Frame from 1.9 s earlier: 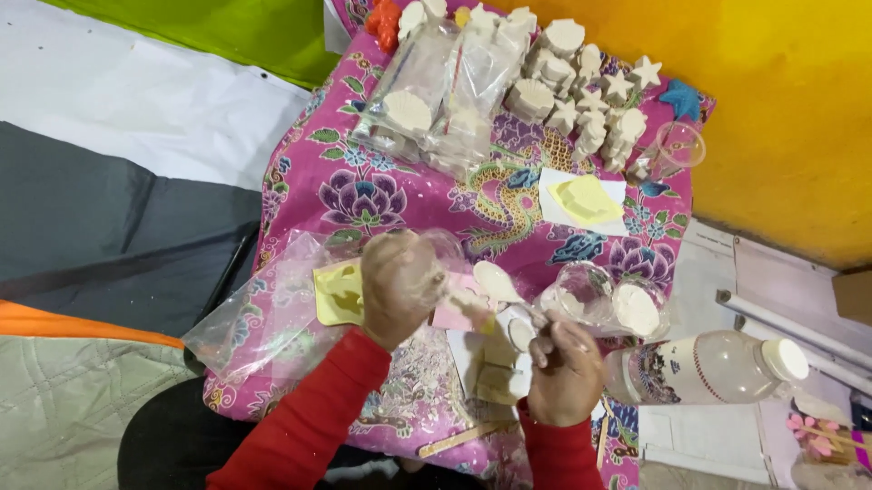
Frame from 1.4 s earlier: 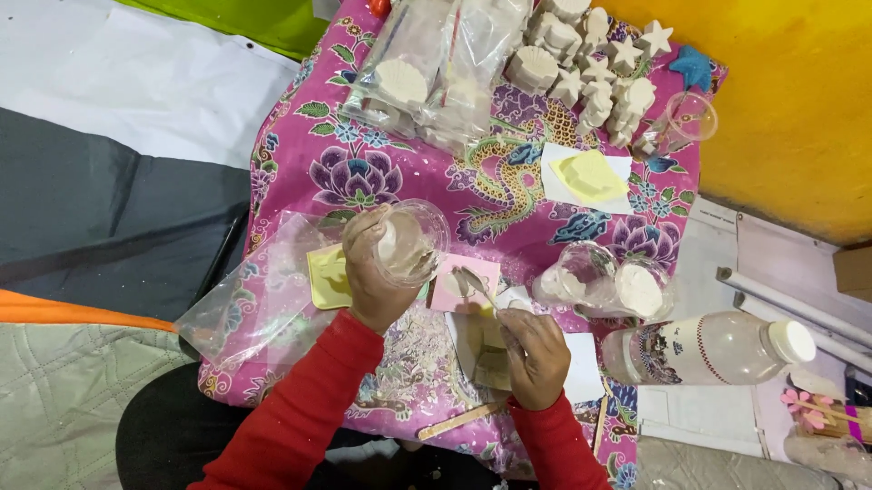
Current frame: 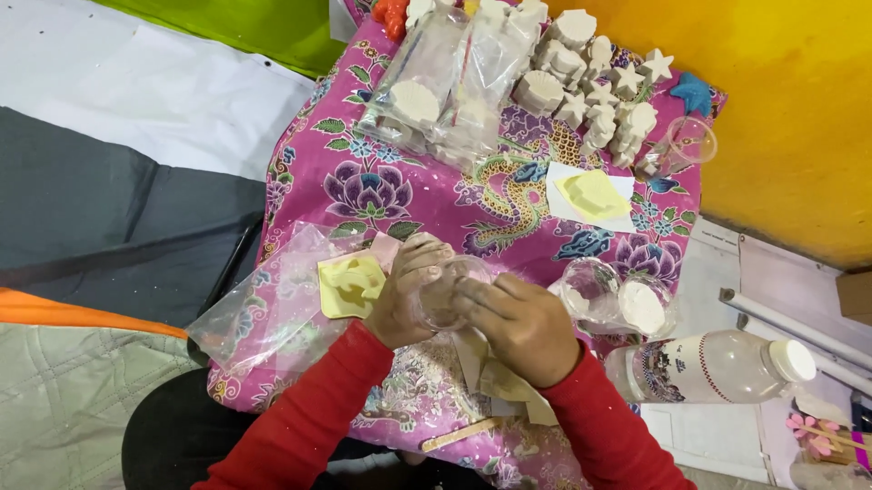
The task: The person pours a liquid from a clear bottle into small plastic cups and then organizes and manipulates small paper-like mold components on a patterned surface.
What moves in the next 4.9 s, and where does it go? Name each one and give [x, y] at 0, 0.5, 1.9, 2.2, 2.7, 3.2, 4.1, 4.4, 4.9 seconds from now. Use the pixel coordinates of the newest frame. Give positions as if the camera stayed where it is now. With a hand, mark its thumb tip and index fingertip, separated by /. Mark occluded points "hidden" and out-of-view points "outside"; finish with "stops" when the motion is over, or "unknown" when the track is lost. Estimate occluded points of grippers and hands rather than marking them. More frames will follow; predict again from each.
clear plastic mixing cup: [452, 291] [461, 295] [425, 257] [419, 253] [421, 253] [444, 271] [453, 289] stops
plaster-coated plastic spoon: [461, 289] [459, 307] [523, 299] [492, 312] [491, 311] [528, 309] [462, 286] [466, 292] [455, 300]
left hand: [472, 306]/[441, 269] [468, 307]/[448, 280] [461, 269]/[405, 237] [442, 258]/[396, 239] [447, 264]/[398, 237] [469, 291]/[426, 252] [468, 304]/[444, 280] [469, 303]/[444, 277] [470, 318]/[444, 266]
right hand: [468, 301]/[460, 302] [473, 305]/[463, 314] [559, 331]/[557, 315] [505, 340]/[502, 328] [503, 345]/[501, 329] [560, 359]/[563, 344] [475, 295]/[467, 289] [475, 295]/[464, 293] [467, 314]/[454, 318]

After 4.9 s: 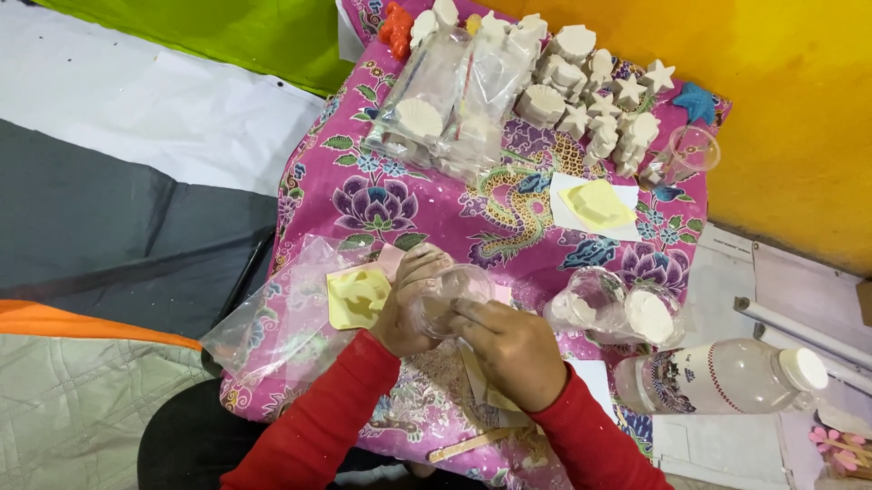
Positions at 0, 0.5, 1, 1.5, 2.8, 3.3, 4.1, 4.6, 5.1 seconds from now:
clear plastic mixing cup: [455, 301] [463, 301] [464, 304] [439, 271] [449, 291] [454, 305] [452, 299] [457, 306] [462, 307]
plaster-coated plastic spoon: [454, 308] [454, 315] [492, 314] [529, 310] [487, 313] [466, 298] [440, 321] [466, 296] [457, 322]
left hand: [470, 325]/[443, 274] [468, 309]/[456, 294] [471, 308]/[480, 287] [460, 292]/[427, 251] [469, 316]/[437, 266] [470, 332]/[446, 292] [467, 315]/[424, 284] [471, 330]/[453, 285] [463, 310]/[445, 300]
right hand: [466, 321]/[453, 325] [459, 334]/[452, 328] [514, 316]/[506, 308] [570, 338]/[565, 320] [524, 359]/[516, 347] [472, 312]/[462, 307] [466, 350]/[458, 336] [489, 309]/[475, 308] [474, 325]/[463, 324]

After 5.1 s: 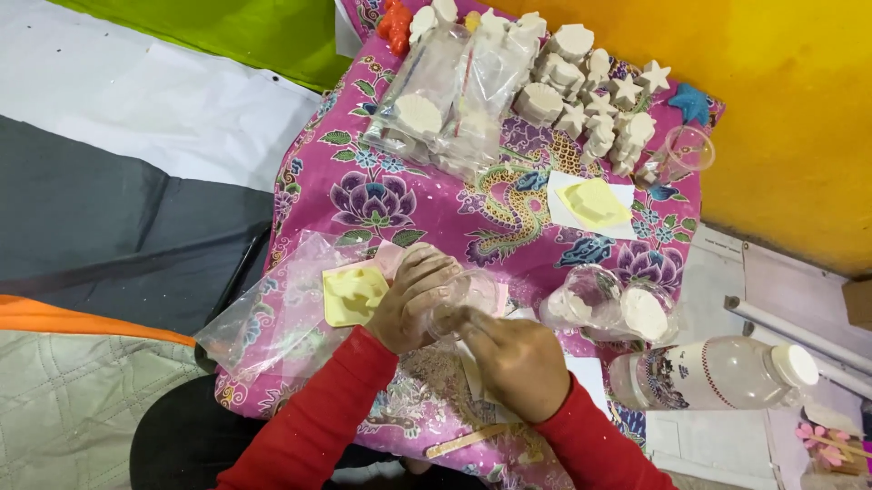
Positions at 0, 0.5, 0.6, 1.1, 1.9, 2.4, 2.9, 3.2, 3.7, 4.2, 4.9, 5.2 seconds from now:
clear plastic mixing cup: [461, 304] [459, 300] [460, 301] [462, 305] [465, 299] [442, 267] [440, 267] [440, 268] [440, 268] [454, 292] [458, 309] [466, 303]
plaster-coated plastic spoon: [456, 318] [464, 295] [466, 299] [462, 308] [498, 317] [539, 302] [496, 309] [495, 309] [495, 312] [477, 307] [467, 296] [460, 320]
left hand: [462, 307]/[444, 297] [462, 303]/[450, 293] [459, 302]/[449, 295] [468, 309]/[449, 295] [475, 304]/[483, 280] [458, 291]/[431, 246] [456, 290]/[425, 245] [457, 290]/[426, 245] [461, 291]/[430, 244] [467, 321]/[437, 269] [475, 330]/[449, 288] [459, 301]/[453, 289]
right hand: [473, 321]/[462, 320] [484, 310]/[466, 293] [476, 309]/[473, 309] [495, 313]/[470, 297] [529, 318]/[522, 307] [576, 330]/[575, 313] [521, 340]/[515, 327] [521, 343]/[514, 330] [521, 346]/[512, 334] [515, 341]/[503, 332] [490, 314]/[475, 303] [478, 337]/[459, 335]

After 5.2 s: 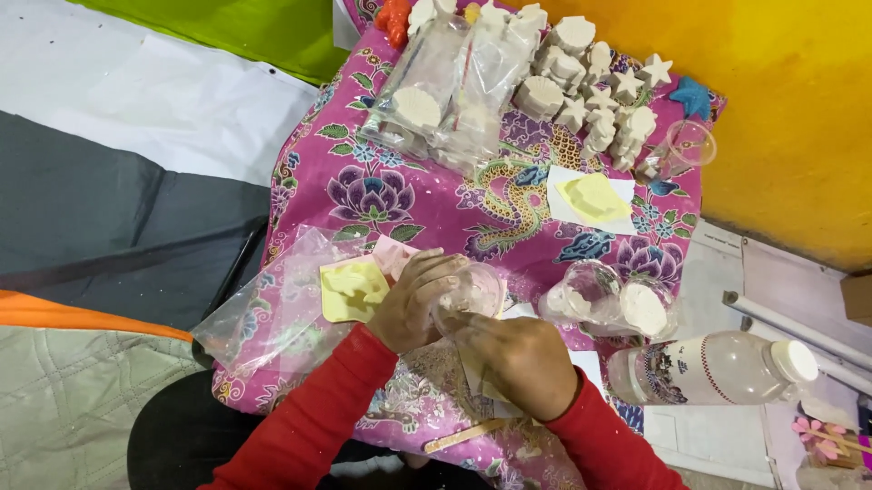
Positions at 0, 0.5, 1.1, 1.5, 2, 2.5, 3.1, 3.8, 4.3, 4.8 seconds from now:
clear plastic mixing cup: [466, 299] [467, 292] [439, 263] [441, 262] [446, 270] [462, 305] [578, 411] [566, 374] [533, 272] [527, 266]
plaster-coated plastic spoon: [461, 317] [495, 303] [494, 306] [496, 308] [483, 292] [500, 312] [585, 425] [580, 386] [545, 288] [536, 279]
pink square mold with plaster: [488, 294] [488, 294] [488, 294] [488, 294] [488, 294] [488, 294] [488, 294] [514, 332] [512, 362] [502, 352]
left hand: [458, 297]/[453, 285] [479, 308]/[463, 268] [454, 286]/[424, 238] [455, 288]/[425, 240] [473, 320]/[436, 242] [470, 343]/[454, 261] [475, 363]/[462, 296] [445, 318]/[438, 289] [432, 339]/[429, 313] [433, 340]/[430, 315]
right hand: [478, 334]/[459, 332] [540, 314]/[534, 298] [520, 346]/[514, 331] [520, 344]/[515, 334] [502, 309]/[500, 293] [489, 364]/[545, 294] [535, 433]/[629, 372] [521, 395]/[594, 326] [484, 281]/[554, 242] [490, 286]/[555, 248]

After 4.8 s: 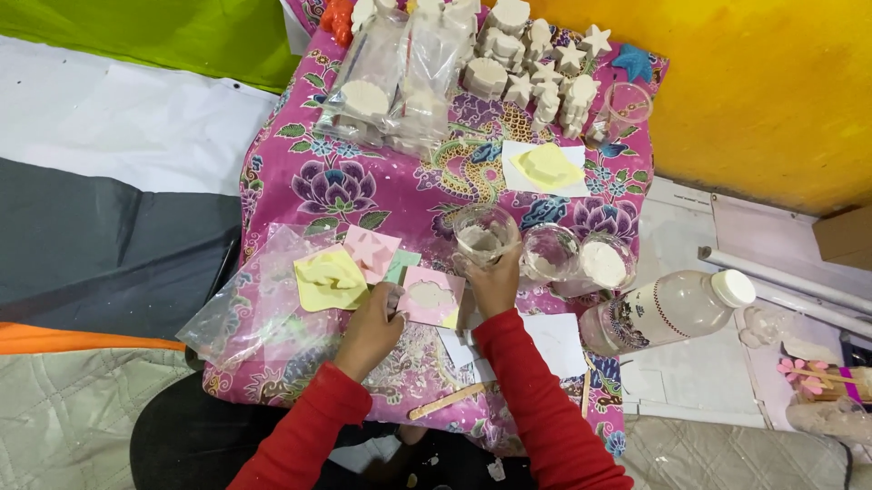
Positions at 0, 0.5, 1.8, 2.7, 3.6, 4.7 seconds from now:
plaster-coated plastic spoon: [499, 250] [495, 271] stops
white paper sheet: [552, 346] [552, 346] [552, 346] [552, 346] [552, 346] [524, 343]
right hand: [456, 262]/[513, 219] [472, 287]/[512, 254] [455, 325]/[453, 306] [453, 325]/[453, 309] [464, 319]/[466, 295] [531, 361]/[550, 295]

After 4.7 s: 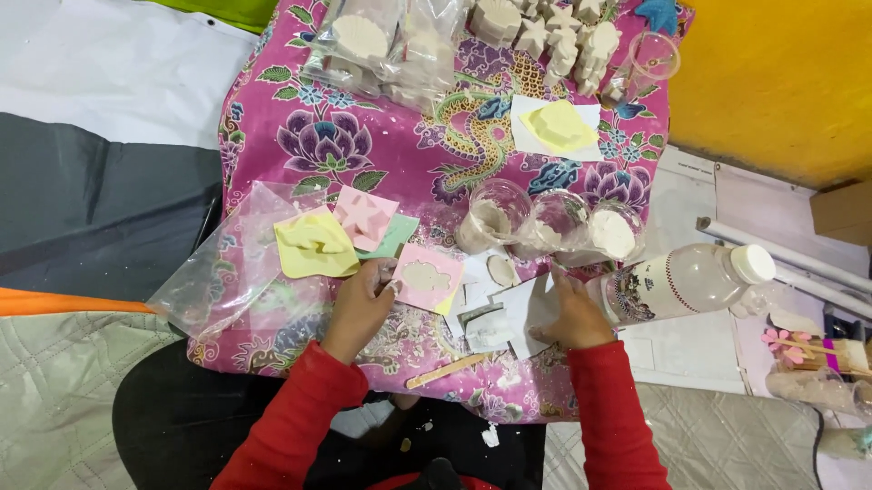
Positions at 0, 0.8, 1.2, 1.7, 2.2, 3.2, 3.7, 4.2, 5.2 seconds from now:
white paper sheet: [529, 316] [535, 362] [443, 409] [437, 387] [489, 299] [467, 413] [437, 390] [482, 296] [488, 338]
right hand: [533, 334]/[556, 267] [573, 341]/[585, 329] [504, 390]/[464, 358] [492, 380]/[480, 373] [491, 306]/[498, 298] [494, 371]/[505, 364] [505, 371]/[499, 348] [515, 303]/[507, 288] [527, 315]/[523, 301]

